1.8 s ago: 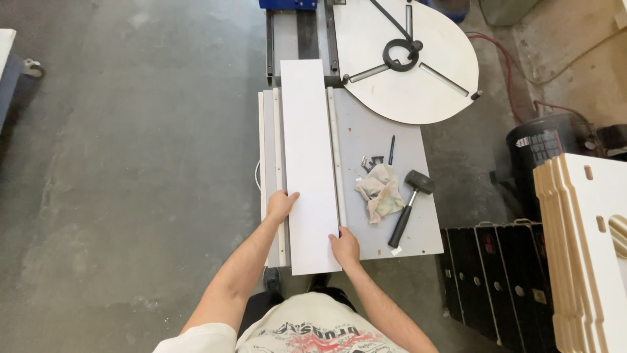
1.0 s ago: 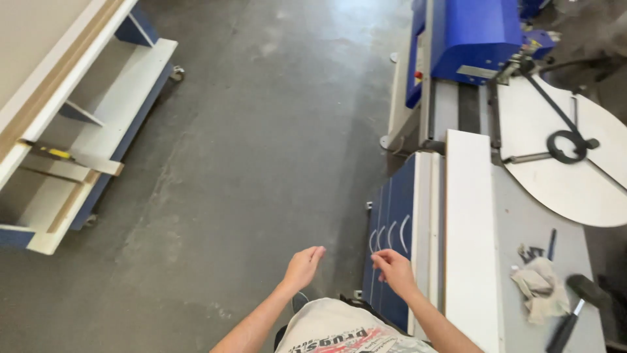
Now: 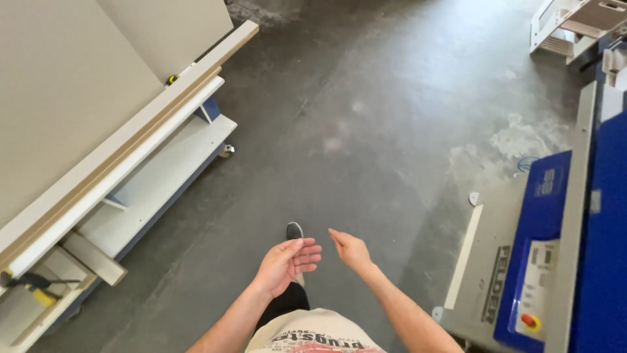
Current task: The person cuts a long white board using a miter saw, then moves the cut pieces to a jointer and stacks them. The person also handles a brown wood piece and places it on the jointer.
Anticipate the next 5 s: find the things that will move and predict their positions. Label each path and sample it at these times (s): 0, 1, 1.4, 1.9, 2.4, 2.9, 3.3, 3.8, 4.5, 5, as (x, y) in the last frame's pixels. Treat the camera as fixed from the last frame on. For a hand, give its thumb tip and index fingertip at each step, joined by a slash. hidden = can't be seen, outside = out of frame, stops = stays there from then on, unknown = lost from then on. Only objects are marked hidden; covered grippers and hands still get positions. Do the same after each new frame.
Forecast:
left hand: (302, 241)/(314, 242) outside outside outside outside outside outside outside outside outside
right hand: (334, 239)/(329, 230) outside outside outside outside outside outside outside outside outside

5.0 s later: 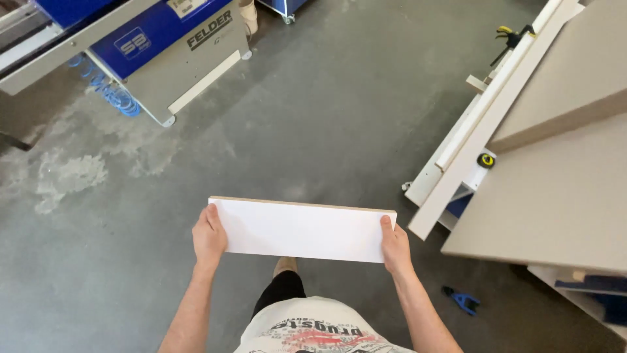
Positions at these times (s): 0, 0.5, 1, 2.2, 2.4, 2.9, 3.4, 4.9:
short white board: (302, 230) (337, 22) outside outside outside outside outside outside
left hand: (209, 204)/(218, 216) (317, 48)/(312, 12) outside outside outside outside outside outside
right hand: (384, 214)/(375, 228) (391, 46)/(384, 64) outside outside outside outside outside outside

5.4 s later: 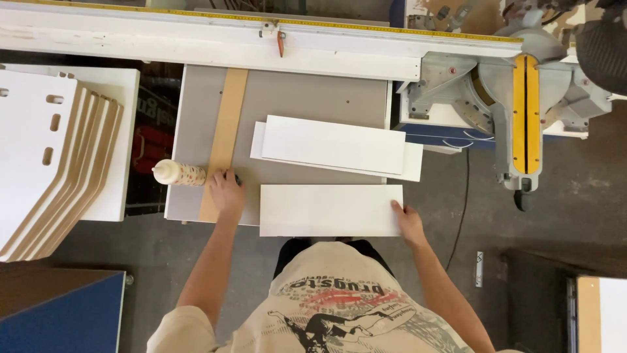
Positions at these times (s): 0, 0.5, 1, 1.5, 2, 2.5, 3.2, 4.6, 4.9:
wide white board: (331, 210) (330, 177) (333, 147) (328, 150) (311, 157) (312, 156) (316, 157) hidden hidden
narrow white board: (412, 163) (412, 163) (412, 163) (417, 152) (399, 157) (395, 161) (395, 165) hidden hidden
left hand: (242, 185)/(230, 175) (286, 174)/(269, 168) (273, 140)/(259, 130) (272, 143)/(256, 132) (258, 155)/(240, 146) (306, 157)/(287, 131) (240, 191)/(230, 172) outside outside
right hand: (391, 202)/(397, 210) (397, 175)/(404, 178) (397, 155)/(405, 156) (388, 164)/(403, 156) (379, 165)/(405, 163) (337, 158)/(357, 136) (340, 209)/(348, 190) outside outside

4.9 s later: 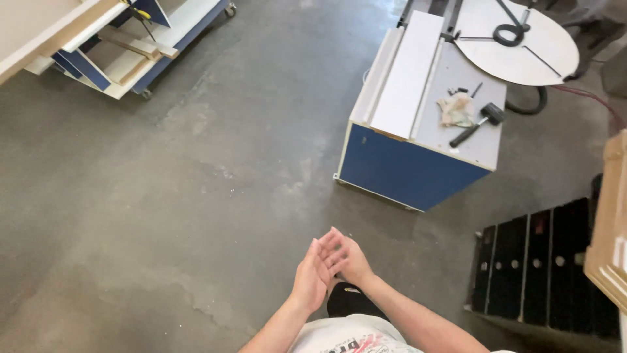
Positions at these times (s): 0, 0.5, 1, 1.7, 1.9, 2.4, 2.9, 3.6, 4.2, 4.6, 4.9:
left hand: (314, 240)/(335, 232) (265, 89)/(270, 92) outside outside outside outside outside outside outside outside outside
right hand: (329, 251)/(329, 230) (281, 79)/(270, 75) (311, 57)/(313, 62) outside outside outside outside outside outside outside outside

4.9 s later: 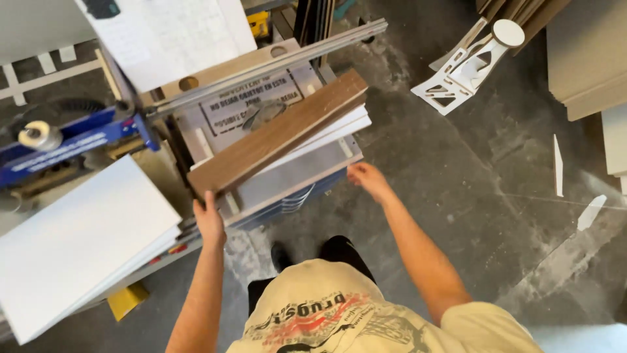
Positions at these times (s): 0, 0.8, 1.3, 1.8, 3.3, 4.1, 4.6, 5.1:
blue wheeled drawer cabinet: (279, 172) (279, 172) (279, 172) (289, 183) (325, 153) (340, 139) (346, 128) (291, 157)
stack of brown and white boards: (279, 134) (288, 135) (297, 134) (296, 137) (339, 106) (358, 95) (369, 92) (332, 112)
left hand: (208, 192)/(197, 202) (196, 161)/(194, 176) (197, 173)/(202, 180) (244, 192)/(225, 200) (291, 165)/(273, 173) (310, 160)/(292, 169) (308, 208)/(290, 212) (300, 352)/outside
right hand: (349, 168)/(349, 170) (364, 75)/(364, 96) (376, 85)/(376, 100) (340, 140)/(355, 136) (381, 119)/(390, 118) (396, 113)/(407, 109) (402, 118)/(410, 119) (352, 215)/(368, 208)

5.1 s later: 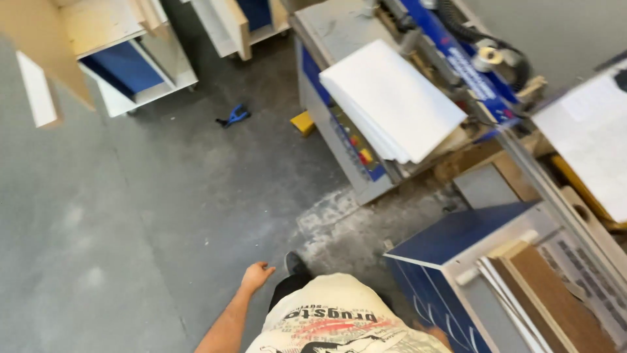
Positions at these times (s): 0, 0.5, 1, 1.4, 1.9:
left hand: (276, 267)/(267, 263) (235, 199)/(229, 200) (191, 137)/(187, 145) (135, 178)/(136, 189) outside
right hand: (415, 330)/(425, 352) (316, 178)/(326, 187) (256, 98)/(267, 107) (173, 99)/(187, 104) outside/(13, 115)

